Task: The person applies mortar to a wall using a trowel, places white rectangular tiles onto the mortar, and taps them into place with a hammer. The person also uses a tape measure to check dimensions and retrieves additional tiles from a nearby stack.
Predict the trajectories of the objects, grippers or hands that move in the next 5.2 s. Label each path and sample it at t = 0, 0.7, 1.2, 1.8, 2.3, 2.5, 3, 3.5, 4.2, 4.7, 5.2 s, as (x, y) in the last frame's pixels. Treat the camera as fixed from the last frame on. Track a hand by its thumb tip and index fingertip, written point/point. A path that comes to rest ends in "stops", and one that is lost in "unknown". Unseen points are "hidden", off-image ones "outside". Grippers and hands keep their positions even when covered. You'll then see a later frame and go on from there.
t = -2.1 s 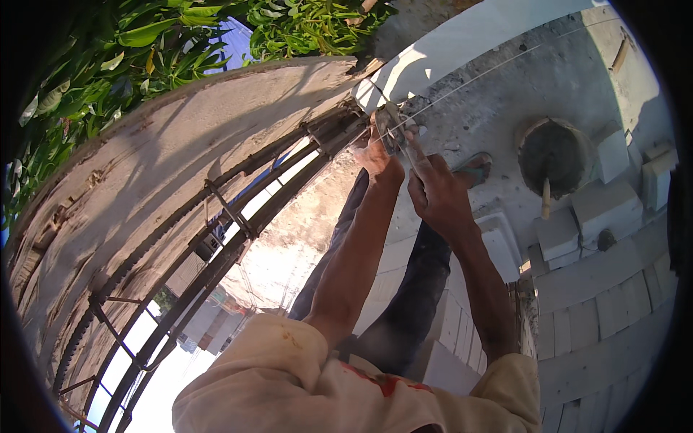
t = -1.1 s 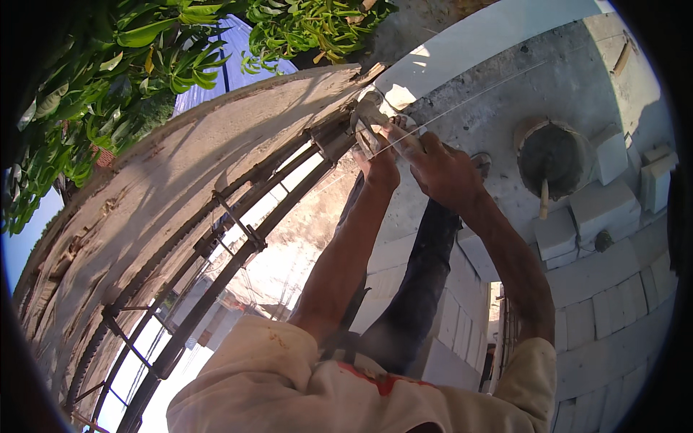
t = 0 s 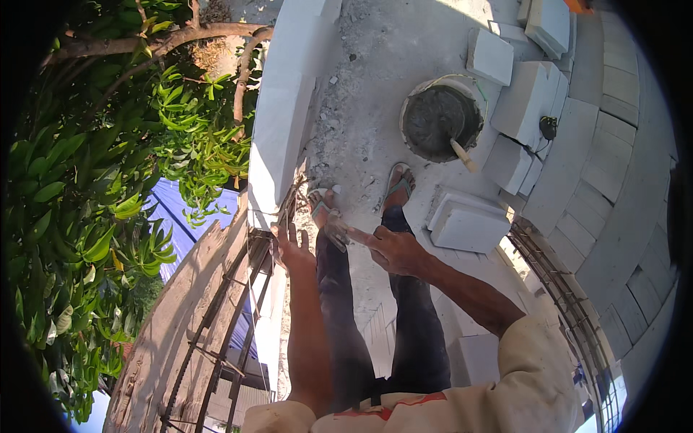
claw hammer with wooden handle: (355, 234) (451, 176) stops
black and yellow tape measure: (548, 127) (552, 126) (502, 182) (355, 326) (319, 349) (298, 372) (308, 301) (291, 296) (295, 285) (297, 282) (300, 279)
left hand: (281, 229)/(279, 226) (329, 290)/(324, 280) (393, 256)/(380, 243) (372, 333)/(353, 293) (338, 348)/(324, 319) (326, 364)/(308, 338) (332, 297)/(299, 271) (306, 296)/(276, 281) stops
right hand: (374, 253)/(353, 230) (537, 136)/(558, 125) (499, 183)/(506, 168) (367, 292)/(362, 299) (384, 193)/(391, 193) (453, 24)/(452, 27) (325, 159)/(327, 170) (323, 33)/(326, 40) (330, 29)/(335, 33) (328, 28)/(331, 31) (321, 24)/(325, 27)

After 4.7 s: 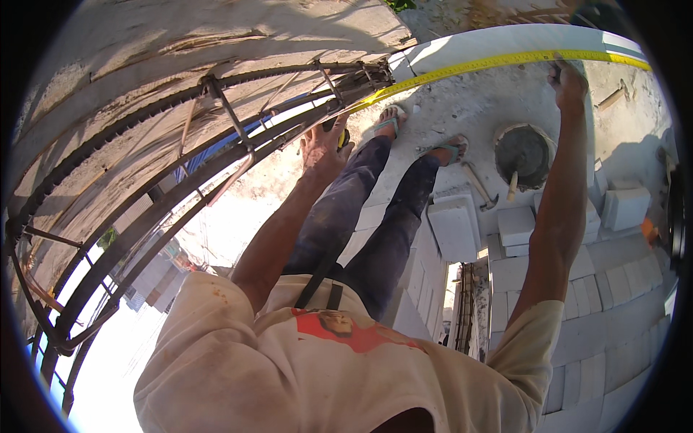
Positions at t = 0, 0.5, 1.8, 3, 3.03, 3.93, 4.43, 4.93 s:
black and yellow tape measure: (339, 133) (339, 133) (391, 196) (547, 240) stops
mortar trowel with wooden handle: (514, 178) (514, 178) (514, 178) (514, 178) (514, 178) (509, 166) (574, 148) hidden
left hand: (352, 146)/(347, 113) (352, 146)/(345, 111) (389, 219)/(397, 170) (399, 186)/(403, 151) (400, 185)/(403, 151) (405, 170)/(399, 147) (433, 185)/(437, 144) (457, 163)/(449, 135)
right hand: (556, 53)/(554, 54) (555, 46)/(553, 49) (447, 190)/(433, 181) (527, 228)/(526, 231) (525, 218)/(524, 221) (496, 177)/(496, 180) (553, 167)/(548, 165) (645, 106)/(644, 107)

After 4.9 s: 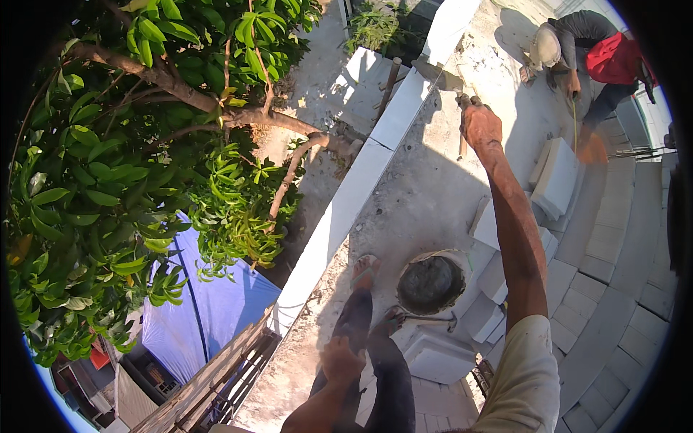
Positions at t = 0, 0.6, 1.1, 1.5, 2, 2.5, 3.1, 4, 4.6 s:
mortar trowel with wooden handle: (461, 95) (337, 220) (440, 286) (426, 289) (446, 93) (416, 162) (425, 291) (419, 187) (372, 201)
right hand: (465, 117)/(467, 117) (380, 242)/(378, 233) (429, 303)/(432, 306) (417, 305)/(417, 311) (424, 131)/(428, 125) (416, 191)/(421, 183) (417, 312)/(422, 303) (405, 221)/(403, 215) (388, 231)/(389, 220)

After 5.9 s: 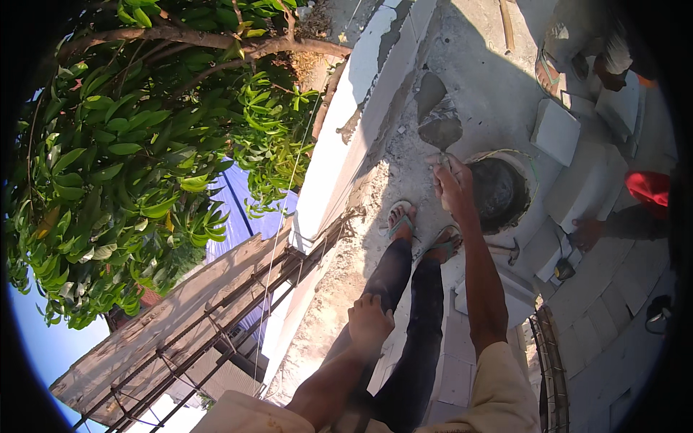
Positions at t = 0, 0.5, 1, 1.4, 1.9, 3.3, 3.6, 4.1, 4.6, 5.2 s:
mortar trowel with wooden handle: (439, 122) (393, 171) (362, 233) (496, 208) (486, 219) (455, 208) (508, 192) (405, 230) (324, 214) (342, 230)
right hand: (438, 168)/(433, 163) (417, 188)/(418, 183) (397, 241)/(391, 223) (486, 227)/(495, 228) (483, 245)/(482, 250) (455, 245)/(462, 240) (496, 212)/(501, 215) (429, 259)/(431, 248) (368, 214)/(349, 195) (379, 241)/(368, 227)

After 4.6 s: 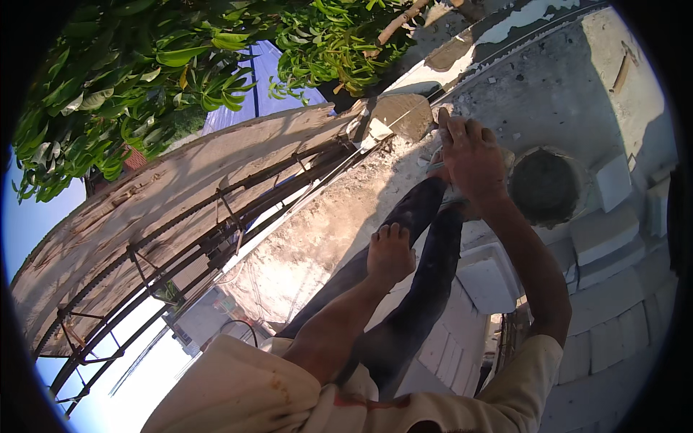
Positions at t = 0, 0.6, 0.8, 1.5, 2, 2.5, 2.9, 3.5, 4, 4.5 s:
mortar trowel with wooden handle: (405, 116) (399, 142) (406, 168) (402, 170) (408, 178) (553, 201) (491, 187) (487, 192) (547, 201) (590, 187)
left hand: (413, 249)/(404, 232) (409, 252)/(402, 232) (409, 253)/(403, 231) (406, 250)/(401, 231) (407, 250)/(401, 228) (403, 250)/(399, 228) (405, 250)/(399, 227) (404, 250)/(397, 227) (412, 248)/(408, 226) (479, 239)/(486, 189)
right hand: (454, 141)/(446, 111) (431, 171)/(429, 151) (432, 194)/(431, 177) (403, 200)/(411, 202) (418, 206)/(428, 207) (535, 214)/(537, 221) (478, 220)/(480, 218) (478, 223)/(483, 218) (528, 212)/(528, 219) (570, 216)/(585, 217)

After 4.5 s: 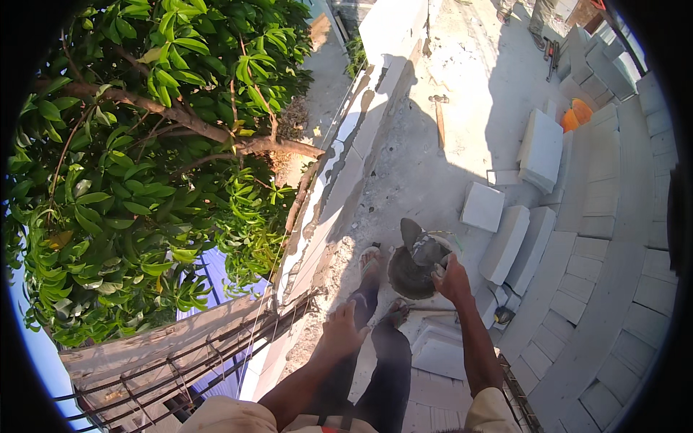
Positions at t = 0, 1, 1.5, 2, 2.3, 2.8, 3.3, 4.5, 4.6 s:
mortar trowel with wooden handle: (423, 247) (395, 61) (409, 66) (461, 127) (425, 276) (411, 280) hidden hidden hidden
left hand: (368, 330)/(353, 301) (383, 282)/(368, 268) (381, 278)/(367, 265) (380, 279)/(368, 263) (371, 280)/(363, 261) (381, 251)/(382, 233) (558, 242)/(557, 225) unknown
right hand: (434, 272)/(447, 262) (421, 63)/(427, 60) (435, 67)/(436, 64) (486, 167)/(494, 163) (422, 303)/(433, 300) (449, 365)/(440, 368) unknown

